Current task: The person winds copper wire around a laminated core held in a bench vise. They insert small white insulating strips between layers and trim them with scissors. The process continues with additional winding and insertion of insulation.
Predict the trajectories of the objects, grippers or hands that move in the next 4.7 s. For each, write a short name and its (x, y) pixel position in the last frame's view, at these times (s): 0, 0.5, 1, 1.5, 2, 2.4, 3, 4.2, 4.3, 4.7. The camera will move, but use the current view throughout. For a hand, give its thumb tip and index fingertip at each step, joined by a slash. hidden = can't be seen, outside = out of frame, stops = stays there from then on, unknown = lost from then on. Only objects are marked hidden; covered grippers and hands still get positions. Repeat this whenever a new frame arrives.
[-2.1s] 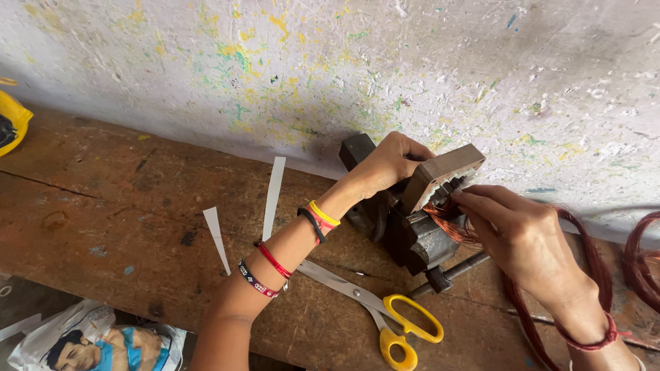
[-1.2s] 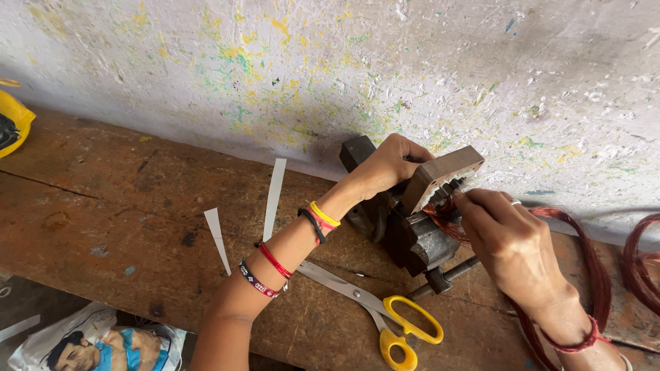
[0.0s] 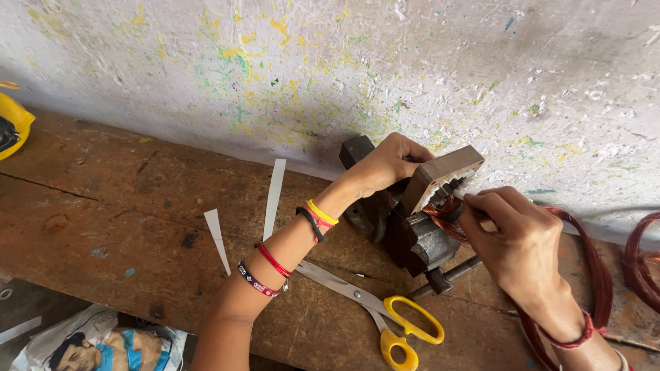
small white insulating paper piece: (461, 195) (463, 193) (461, 193) (460, 193) (459, 192) (462, 194) (461, 195) (493, 170) (483, 170) (465, 195)
right hand: (468, 206)/(471, 198) (467, 203)/(472, 197) (466, 202)/(468, 195) (461, 201)/(470, 200) (461, 203)/(469, 205) (465, 201)/(468, 193) (465, 203)/(470, 198) (500, 170)/(505, 170) (497, 175)/(486, 174) (472, 203)/(472, 197)

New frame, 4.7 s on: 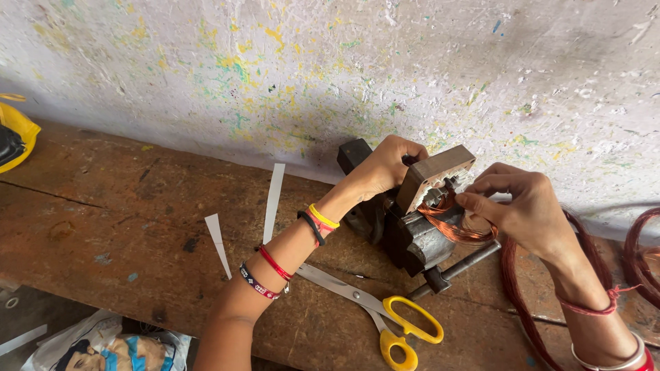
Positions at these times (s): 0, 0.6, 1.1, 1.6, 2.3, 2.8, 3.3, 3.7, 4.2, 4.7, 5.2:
small white insulating paper piece: (459, 193) (451, 191) (454, 189) (459, 180) (468, 195) (399, 136) (359, 106) (347, 98) (290, 43) (387, 103) (395, 108)
yellow-handled scissors: (368, 302) (368, 302) (368, 302) (368, 302) (368, 302) (368, 302) (366, 299) (369, 278) (438, 192) (443, 189) (434, 188)
left hand: (428, 182)/(427, 174) (425, 180)/(430, 174) (417, 174)/(431, 170) (422, 171)/(430, 169) (469, 205)/(476, 184) (399, 141)/(406, 131) (366, 114)/(369, 96) (338, 110)/(336, 97) (287, 58)/(281, 44) (375, 111)/(379, 98) (383, 113)/(386, 111)
right hand: (465, 200)/(466, 195) (450, 197)/(447, 183) (457, 199)/(455, 197) (460, 193)/(460, 187) (485, 205)/(502, 198) (395, 329)/(412, 308) (400, 351)/(385, 308) (410, 328)/(412, 294) (479, 262)/(467, 195) (504, 282)/(425, 199) (516, 277)/(413, 204)

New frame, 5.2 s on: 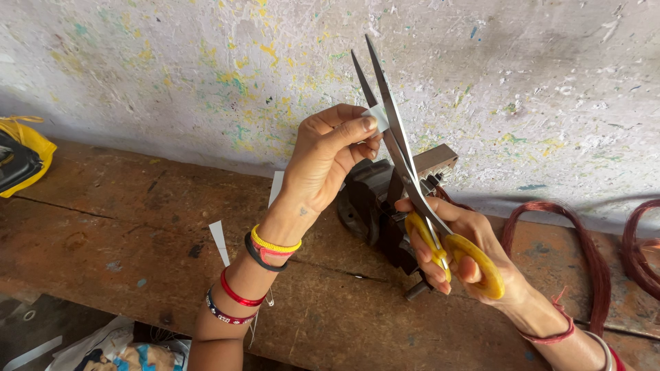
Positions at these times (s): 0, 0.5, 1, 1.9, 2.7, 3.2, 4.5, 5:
small white insulating paper piece: (376, 118) (382, 125) (388, 127) (388, 130) (245, 70) (399, 172) (456, 216) (455, 202)
yellow-handled scissors: (415, 191) (412, 191) (414, 194) (413, 200) (397, 297) (380, 302) (382, 316) (382, 316)
left hand: (365, 123)/(369, 121) (372, 127)/(377, 126) (379, 129)/(383, 129) (379, 131)/(380, 129) (247, 75)/(242, 67) (398, 180)/(405, 159) (449, 224)/(463, 192) (444, 208)/(448, 193)
right hand: (482, 270)/(398, 206) (477, 263)/(395, 208) (462, 259)/(398, 215) (444, 270)/(402, 221) (445, 332)/(421, 308) (425, 323)/(395, 284) (477, 209)/(469, 198) (463, 221)/(471, 198)

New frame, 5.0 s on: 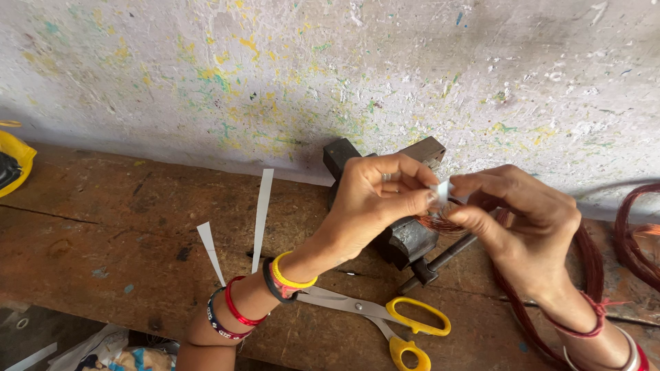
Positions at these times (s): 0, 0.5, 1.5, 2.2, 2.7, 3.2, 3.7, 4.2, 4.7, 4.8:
small white insulating paper piece: (440, 193) (401, 145) (241, 82) (380, 86) (404, 115) (406, 122) (404, 122) (405, 122) (395, 122) (391, 124)
yellow-handled scissors: (371, 310) (375, 307) (456, 212) (429, 176) (421, 182) (417, 189) (417, 192) (415, 194) (411, 193) (421, 189)
left hand: (430, 199)/(434, 184) (390, 143)/(395, 138) (241, 98)/(237, 90) (369, 90)/(376, 79) (393, 115)/(396, 108) (396, 121)/(398, 115) (394, 122)/(398, 114) (397, 120)/(400, 114) (386, 119)/(391, 117) (384, 119)/(389, 115)
right hand: (449, 212)/(457, 188) (430, 368)/(409, 310) (521, 274)/(502, 206) (467, 248)/(414, 217) (473, 269)/(407, 233) (468, 282)/(401, 237) (472, 287)/(410, 250) (448, 287)/(409, 252) (431, 282)/(412, 259) (437, 280)/(412, 255)

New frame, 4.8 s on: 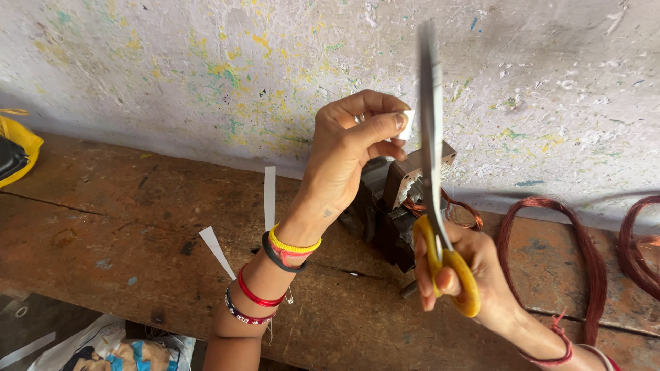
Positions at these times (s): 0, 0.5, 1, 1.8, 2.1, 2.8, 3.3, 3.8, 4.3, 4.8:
small white insulating paper piece: (405, 125) (406, 120) (420, 139) (417, 136) (418, 139) (408, 137) (413, 138) (415, 141) (405, 128) (324, 88)
yellow-handled scissors: (433, 191) (445, 181) (429, 200) (426, 198) (426, 200) (418, 196) (424, 208) (423, 205) (420, 193) (388, 215)
left hand: (399, 119)/(404, 115) (396, 121)/(398, 94) (413, 138)/(405, 133) (415, 133)/(405, 131) (416, 135)/(405, 131) (405, 132)/(394, 130) (407, 135)/(396, 133) (411, 139)/(403, 138) (399, 123)/(394, 121) (317, 82)/(314, 70)
right hand: (447, 282)/(420, 257) (463, 277)/(429, 236) (470, 302)/(411, 249) (467, 295)/(406, 247) (468, 297)/(407, 251) (437, 291)/(414, 257) (480, 308)/(402, 256) (468, 304)/(411, 261) (462, 277)/(416, 252) (388, 285)/(396, 260)

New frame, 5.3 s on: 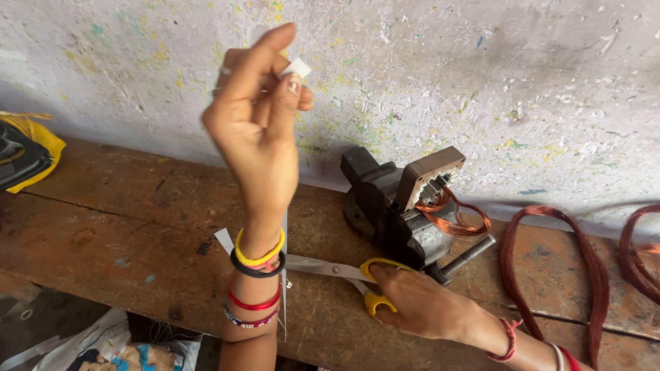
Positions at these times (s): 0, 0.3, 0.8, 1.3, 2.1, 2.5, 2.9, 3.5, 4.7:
small white insulating paper piece: (296, 70) (357, 88) (437, 137) (457, 146) (452, 141) (490, 162) (475, 213) hidden (457, 162)
left hand: (295, 69)/(291, 42) (357, 92)/(362, 81) (430, 136)/(432, 128) (446, 146)/(443, 144) (444, 149)/(444, 133) (400, 216)/(416, 134) (386, 232)/(405, 171) (403, 222)/(405, 158) (424, 163)/(433, 157)
right hand: (382, 315)/(380, 279) (400, 293)/(384, 273) (457, 184)/(450, 177) (449, 162)/(459, 129) (454, 148)/(459, 134) (488, 164)/(486, 167) (480, 221)/(476, 215) (485, 204)/(480, 197) (467, 169)/(468, 157)

